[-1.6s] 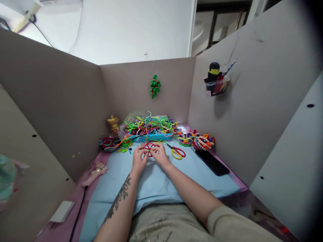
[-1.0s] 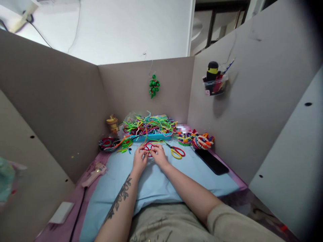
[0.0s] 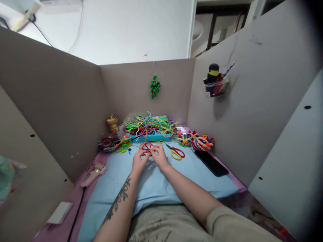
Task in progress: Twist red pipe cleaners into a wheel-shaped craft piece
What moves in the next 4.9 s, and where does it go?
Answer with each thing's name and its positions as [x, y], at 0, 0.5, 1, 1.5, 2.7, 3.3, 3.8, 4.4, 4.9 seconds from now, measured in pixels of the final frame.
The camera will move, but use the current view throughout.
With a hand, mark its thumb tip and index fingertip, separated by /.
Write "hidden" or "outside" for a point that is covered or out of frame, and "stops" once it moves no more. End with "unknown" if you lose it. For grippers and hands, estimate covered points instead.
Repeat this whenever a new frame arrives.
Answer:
left hand: [149, 153]/[149, 153] [148, 152]/[149, 153] [148, 151]/[148, 155] [147, 151]/[146, 155] [147, 153]/[147, 154] [144, 152]/[146, 150] [147, 152]/[143, 146] [151, 154]/[148, 150] [147, 151]/[147, 151]

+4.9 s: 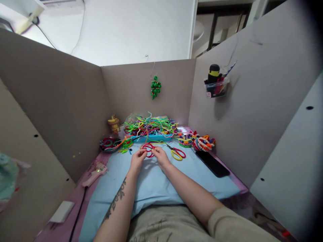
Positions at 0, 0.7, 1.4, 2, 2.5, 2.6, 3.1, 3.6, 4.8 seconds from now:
left hand: [147, 152]/[147, 151] [145, 151]/[143, 148] [142, 151]/[140, 147] [142, 151]/[143, 147] [150, 155]/[147, 151] [150, 154]/[149, 153] [150, 154]/[149, 154] [150, 155]/[150, 155] [147, 151]/[145, 149]
right hand: [152, 149]/[153, 154] [154, 148]/[154, 152] [153, 150]/[151, 153] [153, 151]/[154, 148] [156, 148]/[159, 146] [156, 149]/[158, 147] [149, 153]/[150, 153] [150, 152]/[151, 153] [152, 151]/[153, 151]

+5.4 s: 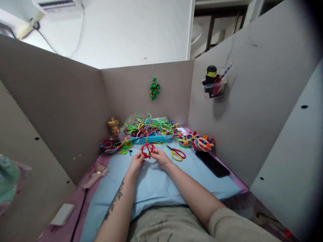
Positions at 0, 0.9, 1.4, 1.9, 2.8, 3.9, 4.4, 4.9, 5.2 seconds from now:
left hand: [146, 154]/[146, 154] [141, 151]/[141, 152] [142, 151]/[141, 153] [144, 152]/[143, 152] [144, 151]/[144, 153] [141, 150]/[141, 149] [146, 153]/[147, 156] [146, 154]/[147, 157] [144, 152]/[145, 154]
right hand: [150, 154]/[150, 155] [153, 150]/[151, 147] [151, 152]/[152, 148] [147, 157]/[147, 156] [148, 156]/[148, 156] [152, 153]/[150, 154] [149, 157]/[147, 157] [150, 156]/[149, 157] [154, 152]/[151, 148]

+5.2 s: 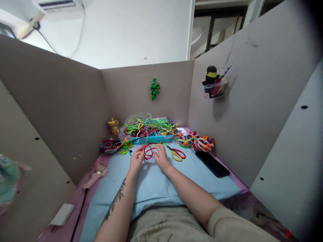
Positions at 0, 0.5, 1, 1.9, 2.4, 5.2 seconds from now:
red pipe cleaner wheel: [147, 152] [149, 158] [149, 160] [151, 158] [155, 159] [148, 151]
right hand: [154, 152]/[151, 148] [152, 153]/[150, 154] [151, 152]/[150, 153] [151, 153]/[151, 154] [159, 147]/[158, 148] [153, 155]/[150, 153]

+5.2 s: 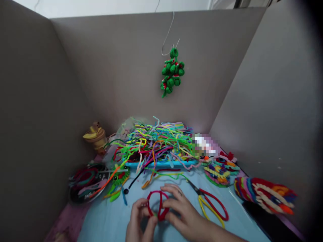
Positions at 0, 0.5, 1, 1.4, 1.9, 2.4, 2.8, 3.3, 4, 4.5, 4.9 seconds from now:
red pipe cleaner wheel: [158, 205] [162, 213] [160, 214] [156, 213] [154, 211] [156, 212] [156, 214] [157, 213] [161, 221] stops
single red pipe cleaner: hidden hidden hidden hidden hidden hidden hidden hidden [148, 117] [153, 207] [154, 241]
left hand: [154, 213]/[145, 201] [158, 217]/[150, 204] [153, 217]/[148, 204] [150, 214]/[145, 203] [147, 211]/[143, 202] [148, 211]/[145, 203] [148, 209]/[145, 202] [147, 209]/[147, 201] [157, 219]/[157, 206] [141, 216]/[140, 203] [121, 239]/[123, 241]
right hand: [167, 215]/[161, 210] [158, 160]/[153, 159] [157, 132]/[156, 133] [164, 136]/[155, 131] [168, 141]/[168, 134] [157, 162]/[153, 158] [172, 142]/[169, 137] [163, 136]/[158, 137] [156, 130]/[156, 133] [165, 197]/[166, 199] [182, 215]/[179, 215]

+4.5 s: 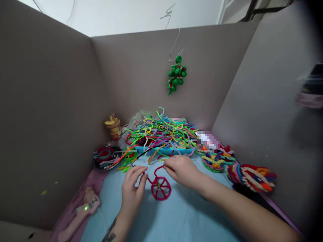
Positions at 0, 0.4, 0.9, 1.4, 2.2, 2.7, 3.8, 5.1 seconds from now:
single red pipe cleaner: [155, 172] [155, 192] [165, 186] [163, 186] [165, 184] [162, 181] stops
left hand: [146, 175]/[146, 167] [133, 184]/[134, 187] [157, 186]/[157, 182] [161, 192]/[162, 187] [155, 185]/[153, 176] [152, 183]/[152, 176] [162, 188]/[164, 182] [164, 192]/[165, 186]
right hand: [165, 167]/[166, 170] [177, 180]/[175, 181] [175, 187]/[168, 176] [169, 194]/[164, 190] [173, 187]/[169, 186] [170, 188]/[166, 187] stops

